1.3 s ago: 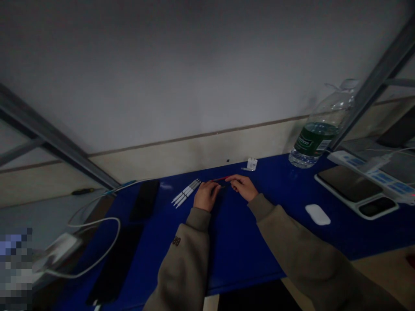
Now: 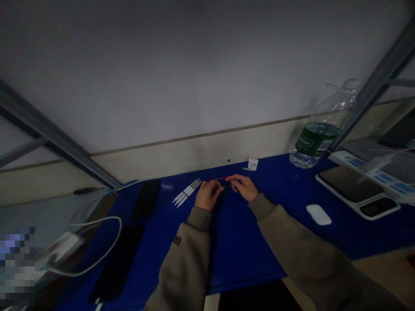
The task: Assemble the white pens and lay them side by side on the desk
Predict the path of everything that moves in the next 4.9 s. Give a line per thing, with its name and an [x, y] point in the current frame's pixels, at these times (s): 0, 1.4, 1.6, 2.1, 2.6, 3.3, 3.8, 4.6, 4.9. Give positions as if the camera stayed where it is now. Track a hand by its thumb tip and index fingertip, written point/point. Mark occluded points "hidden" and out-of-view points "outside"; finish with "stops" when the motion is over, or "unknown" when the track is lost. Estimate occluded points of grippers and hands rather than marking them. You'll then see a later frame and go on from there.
white pen: [220, 187] [224, 189] [223, 192] [214, 182] [215, 185] [219, 189] [220, 190] [223, 188] [223, 188]
translucent pen cap: [245, 168] [245, 168] [245, 168] [245, 168] [246, 174] [236, 174] [226, 185] [227, 186] hidden
left hand: [223, 189]/[222, 188] [226, 191]/[225, 186] [227, 193]/[222, 191] [218, 182]/[216, 190] [220, 183]/[216, 194] [224, 188]/[218, 195] [226, 192]/[221, 192] [225, 189]/[222, 191] [228, 192]/[225, 189]
right hand: [232, 181]/[226, 181] [225, 184]/[219, 184] [224, 185]/[217, 186] [239, 174]/[237, 167] [248, 175]/[251, 170] [242, 169]/[238, 171] [228, 182]/[225, 184] [228, 182]/[225, 181] [227, 185]/[225, 180]

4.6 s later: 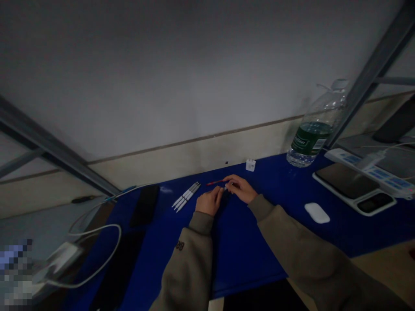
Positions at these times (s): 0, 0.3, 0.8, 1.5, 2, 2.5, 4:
white pen: [222, 191] [222, 191] [222, 192] [227, 194] [221, 189] [222, 191] [201, 194]
left hand: [224, 192]/[222, 193] [227, 195]/[224, 192] [226, 194]/[223, 192] [232, 197]/[231, 193] [223, 191]/[222, 188] [224, 193]/[223, 191] [203, 194]/[201, 196]
right hand: [227, 185]/[224, 183] [226, 187]/[223, 183] [226, 187]/[228, 192] [228, 183]/[234, 194] [225, 185]/[225, 188] [229, 184]/[232, 190] [231, 182]/[231, 189]

